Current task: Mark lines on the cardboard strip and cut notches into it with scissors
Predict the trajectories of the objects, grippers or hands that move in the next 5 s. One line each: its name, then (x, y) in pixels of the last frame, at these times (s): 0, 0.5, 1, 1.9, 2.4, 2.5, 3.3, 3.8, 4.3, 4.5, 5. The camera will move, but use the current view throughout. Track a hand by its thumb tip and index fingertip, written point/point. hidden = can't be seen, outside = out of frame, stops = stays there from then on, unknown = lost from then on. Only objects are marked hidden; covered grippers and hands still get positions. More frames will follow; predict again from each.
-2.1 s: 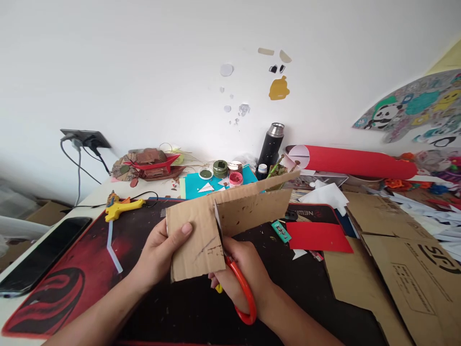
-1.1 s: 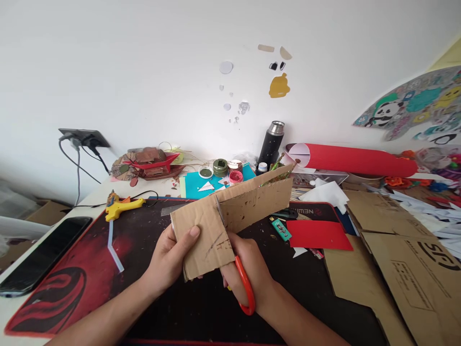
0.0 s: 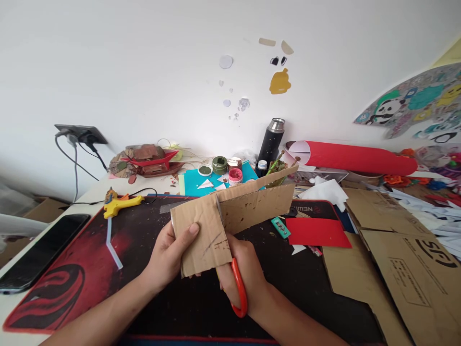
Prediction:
scissors with red and yellow handles: (233, 259) (232, 260) (228, 257) (223, 255) (195, 264) (193, 263) (202, 265) (219, 262) (219, 266) (232, 254) (261, 222)
rectangular cardboard strip: (258, 207) (256, 207) (246, 218) (246, 218) (246, 218) (246, 218) (246, 218) (246, 216) (223, 199) (203, 176) (203, 200)
L-shaped cardboard piece with thin tail: (202, 234) (202, 234) (198, 231) (134, 173) (205, 154) (252, 147) (349, 250) stops
left hand: (205, 222)/(195, 227) (205, 221)/(194, 229) (193, 216)/(185, 220) (132, 172)/(125, 171) (210, 143)/(203, 139) (265, 144)/(255, 130) (209, 133)/(216, 129) (218, 236)/(231, 214) (190, 213)/(204, 199) (172, 197)/(186, 179) (167, 208)/(186, 198)
right hand: (208, 253)/(209, 261) (209, 251)/(204, 257) (203, 252)/(206, 264) (207, 249)/(208, 259) (188, 268)/(191, 260) (186, 268)/(188, 258) (192, 267)/(196, 265) (207, 254)/(209, 263) (204, 258)/(206, 266) (211, 244)/(211, 254) (262, 200)/(249, 220)

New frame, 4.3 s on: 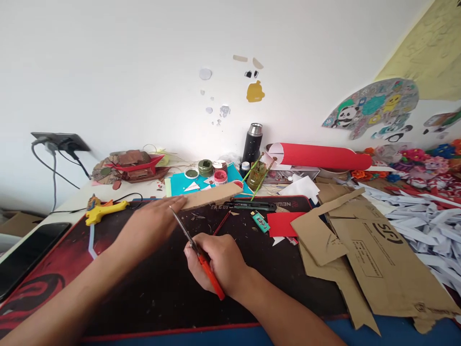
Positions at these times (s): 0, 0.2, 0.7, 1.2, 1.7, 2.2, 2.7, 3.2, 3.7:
scissors with red and yellow handles: (201, 259) (212, 246) (238, 215) (247, 213) (226, 218) (225, 218) (211, 233) (220, 223) (224, 220)
rectangular cardboard strip: (205, 197) (184, 176) (182, 196) (194, 187) (169, 196) (167, 225) (168, 229) (180, 214) (180, 226)
left hand: (176, 214)/(189, 200) (157, 198)/(170, 181) (152, 209)/(170, 198) (149, 195)/(166, 199) (149, 194)/(152, 199) (154, 196)/(163, 193) (159, 195)/(168, 195) (176, 211)/(187, 210) (179, 221)/(190, 216)
right hand: (187, 252)/(189, 259) (193, 237)/(194, 248) (238, 194)/(230, 215) (240, 193)/(237, 205) (218, 204)/(220, 222) (215, 205)/(212, 217) (190, 233)/(204, 240) (202, 217)/(211, 228) (208, 211)/(218, 224)

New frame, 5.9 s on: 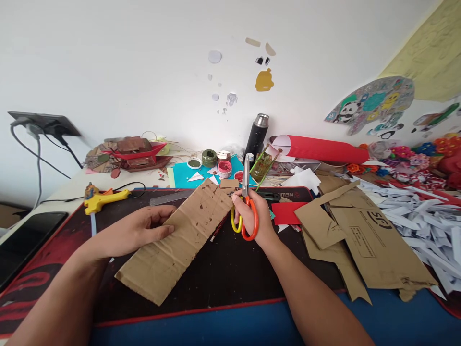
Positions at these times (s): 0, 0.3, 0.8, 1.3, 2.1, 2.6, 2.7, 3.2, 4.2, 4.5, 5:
scissors with red and yellow handles: (245, 200) (250, 198) (222, 223) (226, 219) (237, 207) (241, 204) (241, 203) (241, 203) (222, 221) (216, 227) (210, 238)
rectangular cardboard strip: (180, 238) (176, 232) (159, 187) (177, 184) (188, 184) (191, 185) (191, 184) (189, 189) (137, 167) (133, 164) (123, 158)
left hand: (179, 230)/(182, 227) (175, 222)/(181, 216) (154, 185)/(152, 180) (167, 186)/(168, 185) (177, 188)/(182, 191) (182, 190)/(176, 198) (183, 191)/(178, 198) (188, 193)/(192, 196) (143, 173)/(145, 187) (136, 172)/(136, 189) (133, 177)/(136, 188)
right hand: (231, 194)/(233, 199) (236, 191)/(238, 197) (206, 225)/(214, 226) (208, 219)/(213, 224) (222, 200)/(230, 211) (229, 194)/(233, 207) (229, 194)/(234, 207) (229, 195)/(234, 207) (221, 216)/(203, 219) (210, 224)/(199, 231) (195, 244)/(193, 244)

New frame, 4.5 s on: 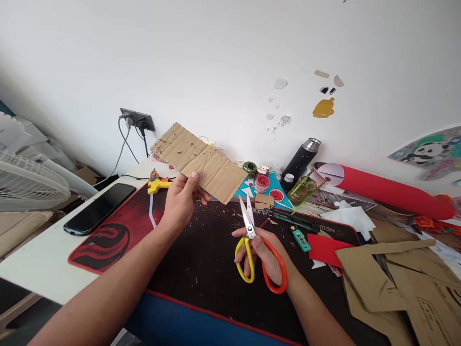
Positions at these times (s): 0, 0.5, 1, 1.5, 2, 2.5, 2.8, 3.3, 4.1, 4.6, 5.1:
scissors with red and yellow handles: (253, 238) (245, 248) stops
rectangular cardboard strip: (199, 163) (197, 158) (203, 162) (201, 164) (192, 155) (204, 165) (209, 169) (202, 165) stops
left hand: (201, 171)/(193, 183) (202, 175)/(196, 183) (208, 176)/(201, 186) (206, 173)/(195, 184) (203, 177)/(196, 185) (209, 179)/(201, 189) (215, 179)/(206, 192) (210, 178)/(203, 186) stops
right hand: (251, 234)/(232, 236) (234, 248)/(225, 247) (230, 250)/(225, 251) (230, 250)/(225, 248) (229, 250)/(226, 248) (226, 251)/(227, 250) (229, 247)/(229, 249) (229, 248)/(229, 246) (226, 252)/(228, 249) (228, 250)/(230, 249) (227, 249)/(233, 255)

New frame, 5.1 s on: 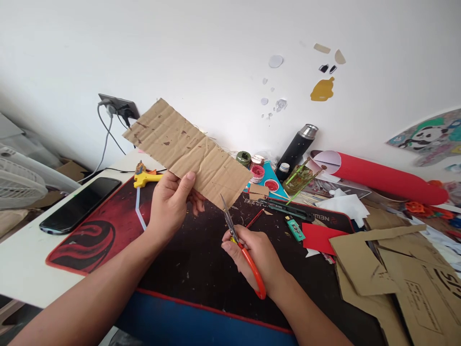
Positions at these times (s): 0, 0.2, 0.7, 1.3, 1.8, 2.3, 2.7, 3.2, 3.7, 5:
right hand: (218, 243)/(225, 249) (219, 241)/(226, 249) (222, 239)/(230, 251) (225, 236)/(236, 251) (218, 246)/(225, 247) (215, 248)/(225, 249) (222, 241)/(229, 252) (225, 239)/(237, 254) (212, 252)/(223, 251) (225, 238)/(237, 255)

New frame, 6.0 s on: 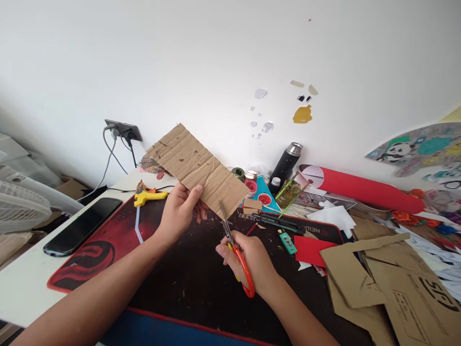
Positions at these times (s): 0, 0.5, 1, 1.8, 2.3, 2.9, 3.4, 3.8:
scissors with red and yellow handles: (233, 246) (236, 229) (237, 238) stops
rectangular cardboard strip: (197, 170) (208, 165) (209, 170) stops
left hand: (206, 184)/(198, 191) (214, 173)/(207, 181) (216, 179)/(208, 188) (217, 180)/(208, 186) (219, 181)/(209, 187) stops
right hand: (216, 246)/(222, 251) (218, 229)/(224, 235) (220, 238)/(224, 238) (214, 246)/(224, 237) (219, 238)/(226, 241) (225, 231)/(233, 246) (230, 232)/(240, 247) (225, 235)/(231, 246)

